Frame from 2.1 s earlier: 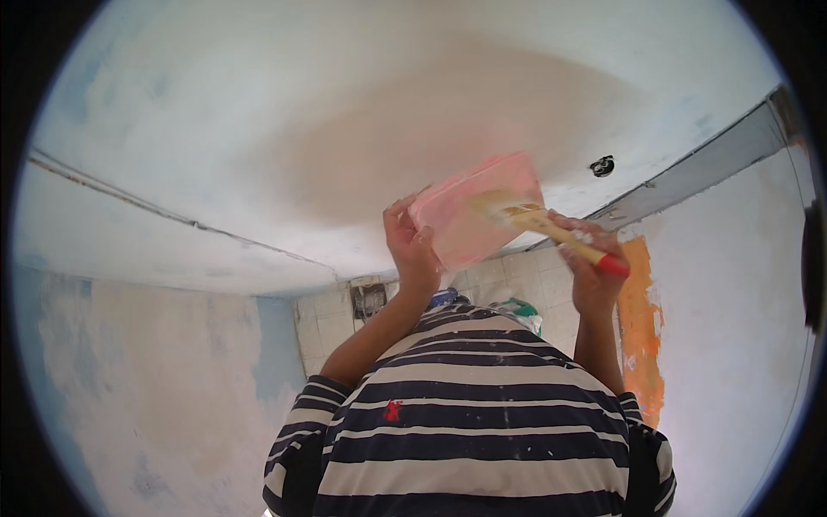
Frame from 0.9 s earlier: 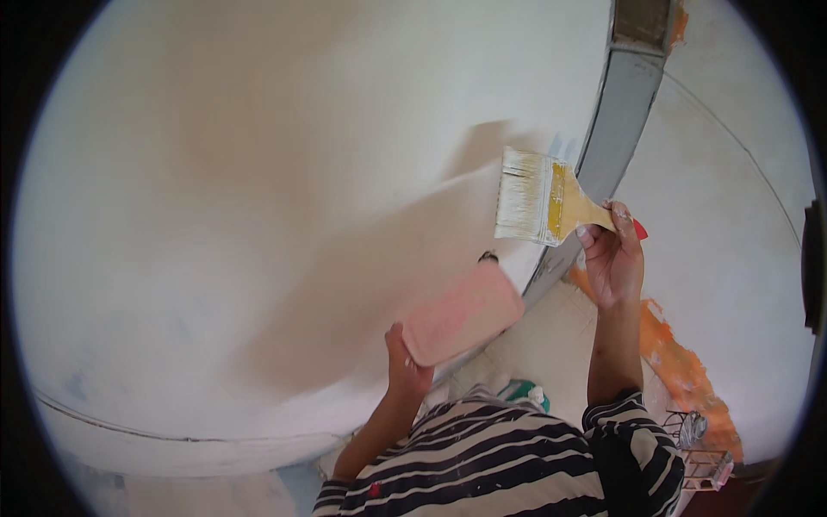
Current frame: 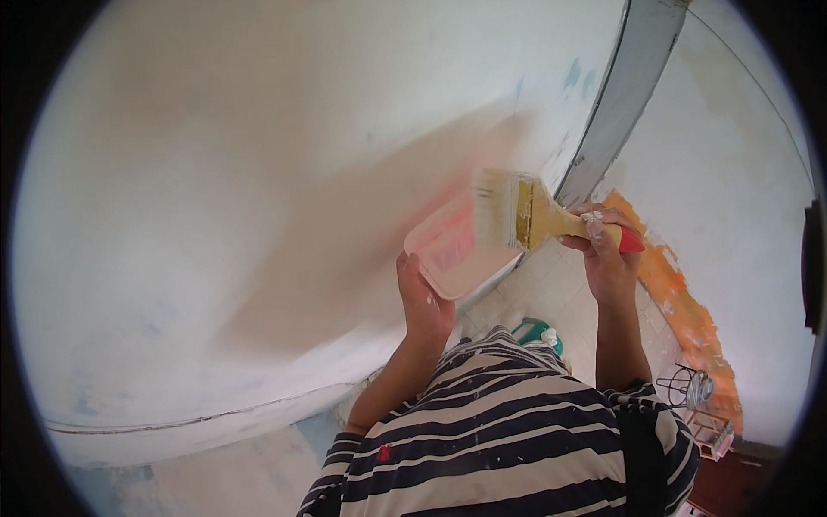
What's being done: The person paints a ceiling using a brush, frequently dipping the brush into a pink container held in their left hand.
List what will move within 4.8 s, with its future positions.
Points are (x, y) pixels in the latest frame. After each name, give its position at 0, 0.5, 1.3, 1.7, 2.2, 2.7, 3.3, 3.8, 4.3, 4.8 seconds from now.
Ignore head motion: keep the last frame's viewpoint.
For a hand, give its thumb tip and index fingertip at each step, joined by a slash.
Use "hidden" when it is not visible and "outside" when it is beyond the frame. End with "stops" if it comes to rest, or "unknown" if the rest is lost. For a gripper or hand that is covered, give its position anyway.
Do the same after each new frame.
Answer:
wooden paintbrush with red tip: (540, 216) (603, 129) hidden hidden hidden hidden hidden hidden hidden outside
pink plastic paint container: (476, 243) (473, 247) (435, 282) (449, 286) (454, 284) (445, 290) (445, 301) (456, 303) (446, 299) (467, 298)
right hand: (591, 226)/(586, 217) (657, 165)/(651, 152) unknown

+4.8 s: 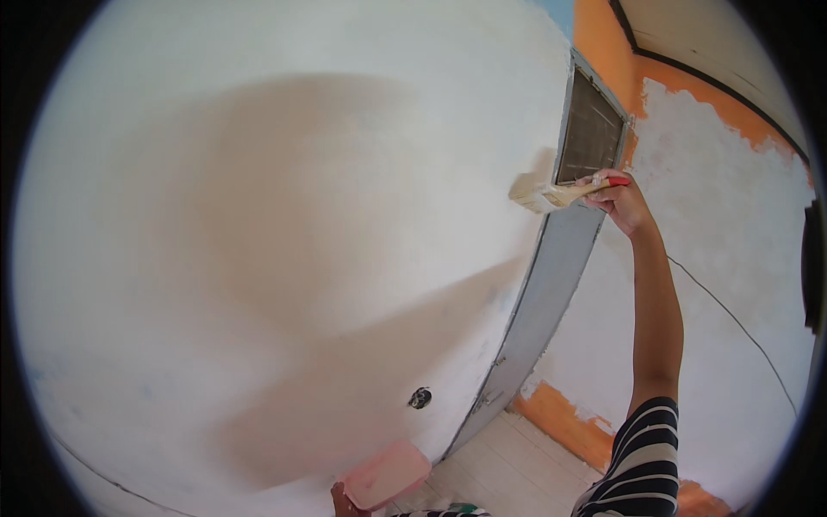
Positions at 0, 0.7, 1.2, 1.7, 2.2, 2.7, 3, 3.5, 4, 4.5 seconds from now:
wooden paintbrush with red tip: (561, 195) (543, 102) (555, 38) (546, 36) (584, 9) (570, 33) (538, 24) (567, 16) (536, 103) (548, 25)
pink plastic paint container: (385, 474) (361, 475) (384, 472) (366, 478) (377, 482) (367, 489) (372, 485) (370, 478) (361, 487) (354, 488)
left hand: (341, 477)/(354, 466) (328, 489)/(338, 476) (346, 482)/(357, 470) (342, 485)/(350, 476) (354, 489)/(361, 480) (337, 499)/(344, 489) (350, 499)/(349, 484) (343, 493)/(343, 481) (331, 487)/(338, 477) (322, 485)/(332, 475)
right hand: (596, 190)/(596, 178) (576, 119)/(572, 102) (590, 36)/(584, 22) (570, 54)/(568, 40) (613, 26)/(610, 13) (612, 50)/(608, 36) (562, 42)/(563, 31) (599, 29)/(592, 12) (578, 109)/(575, 100) (573, 37)/(572, 24)

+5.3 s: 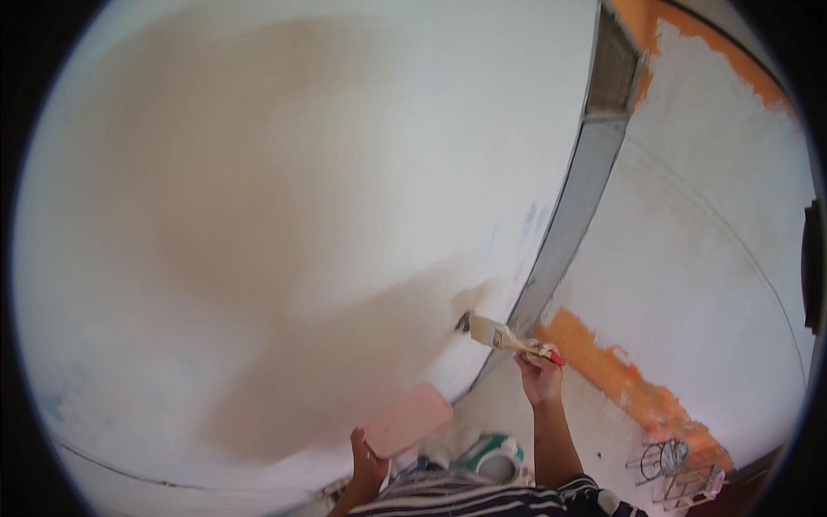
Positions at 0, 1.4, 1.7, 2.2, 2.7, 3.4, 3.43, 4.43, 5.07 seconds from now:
wooden paintbrush with red tip: (504, 339) (395, 436) (394, 436) (395, 443) (422, 420) (464, 360) (472, 350) outside outside
pink plastic paint container: (407, 420) (374, 439) (375, 442) (372, 444) (382, 437) (405, 446) (404, 447) (383, 419) (409, 416)
left hand: (363, 432)/(381, 419) (345, 464)/(328, 444) (342, 469)/(329, 445) (341, 472)/(325, 449) (344, 458)/(337, 439) (367, 460)/(364, 447) (370, 461)/(365, 447) (372, 442)/(360, 426) (390, 441)/(374, 426)
right hand: (532, 356)/(543, 346) (431, 454)/(423, 456) (431, 463)/(424, 459) (431, 459)/(425, 458) (452, 429)/(454, 417) (507, 369)/(513, 349) (520, 357)/(529, 336) outside outside

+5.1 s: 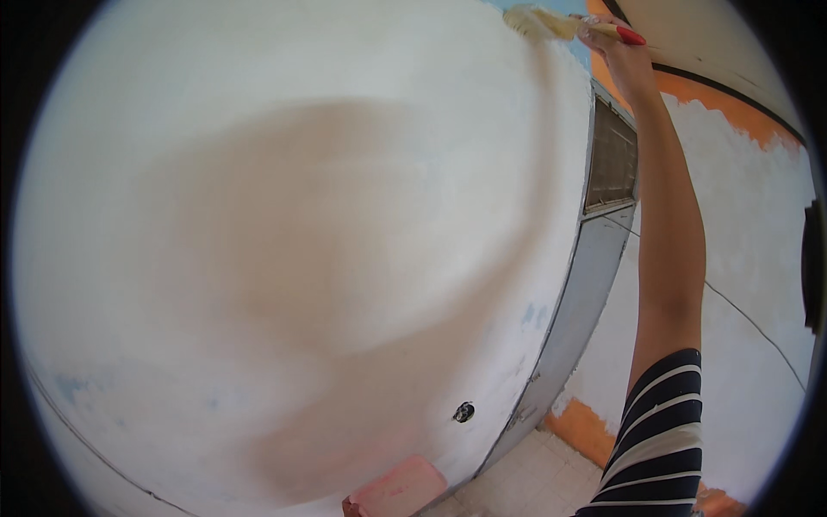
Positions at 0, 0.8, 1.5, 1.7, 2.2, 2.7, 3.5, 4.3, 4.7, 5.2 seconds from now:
wooden paintbrush with red tip: (561, 25) (575, 31) (549, 172) (564, 30) (523, 229) (445, 464) (346, 515) (379, 495) (427, 461) (586, 154)
pink plastic paint container: (398, 490) (412, 491) (413, 497) (403, 495) (397, 502) (385, 504) (336, 510) (348, 510) (359, 515) (375, 505)
left hand: (377, 509)/(363, 494) (386, 507)/(375, 495) (387, 507)/(391, 498) (381, 510)/(381, 497) (380, 516)/(375, 500) (345, 516)/(335, 502) outside/(295, 514) outside/(302, 509) outside (328, 516)/(329, 506)
right hand: (584, 35)/(584, 30) (599, 57)/(598, 56) (581, 174)/(579, 165) (582, 39)/(582, 31) (554, 241)/(553, 231) (478, 470)/(486, 453) outside (410, 500)/(413, 490) (464, 461)/(462, 449) (627, 201)/(630, 181)

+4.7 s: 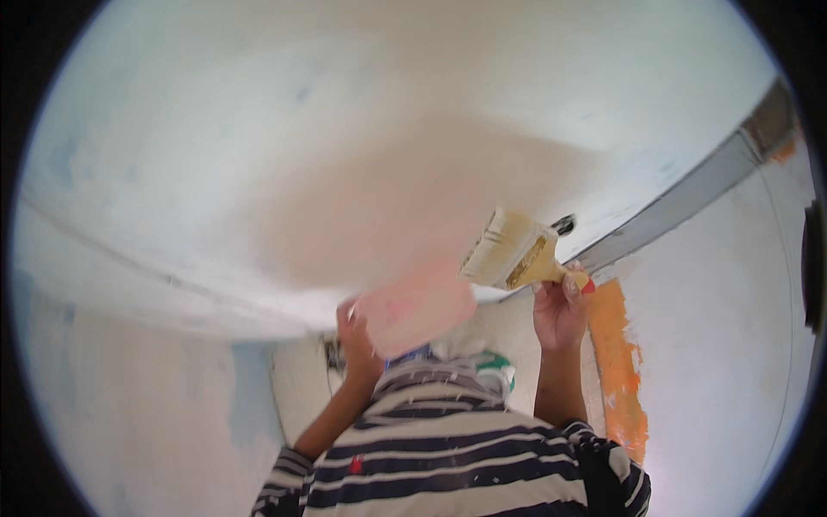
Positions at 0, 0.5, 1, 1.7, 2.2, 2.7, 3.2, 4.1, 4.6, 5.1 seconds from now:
pink plastic paint container: (415, 308) (431, 298) (424, 294) (438, 295) (437, 297) (445, 292) (443, 303) (448, 309) (443, 292) (456, 286)
left hand: (382, 323)/(373, 303) (375, 301)/(379, 288) (385, 310)/(375, 289) (397, 311)/(390, 291) (398, 307)/(395, 290) (405, 304)/(401, 287) (410, 324)/(401, 302) (416, 323)/(409, 302) (413, 314)/(406, 294) (421, 307)/(413, 287)

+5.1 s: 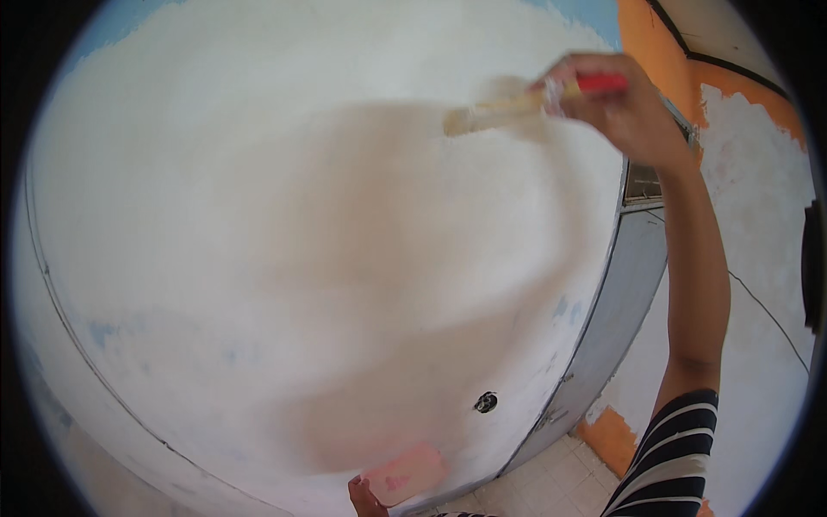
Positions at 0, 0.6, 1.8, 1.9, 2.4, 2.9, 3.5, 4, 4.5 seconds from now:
wooden paintbrush with red tip: (519, 106) (507, 179) (340, 484) (338, 484) (343, 477) (352, 479) (413, 465) (445, 440) (452, 453)
pink plastic paint container: (404, 473) (384, 475) (337, 475) (337, 474) (351, 478) (360, 486) (366, 488) (393, 472) (417, 466)
left hand: (374, 492)/(367, 477) (353, 489)/(347, 478) (296, 483)/(292, 466) (297, 484)/(294, 466) (314, 488)/(307, 469) (324, 492)/(316, 474) (326, 485)/(327, 475) (345, 470)/(353, 463) (369, 464)/(379, 459)
right hand: (559, 104)/(553, 91) (543, 210)/(536, 197) (370, 498)/(365, 496) (367, 501)/(360, 498) (368, 501)/(362, 492) (377, 505)/(367, 496) (443, 469)/(450, 459) (478, 446)/(488, 433) (486, 450)/(492, 438)

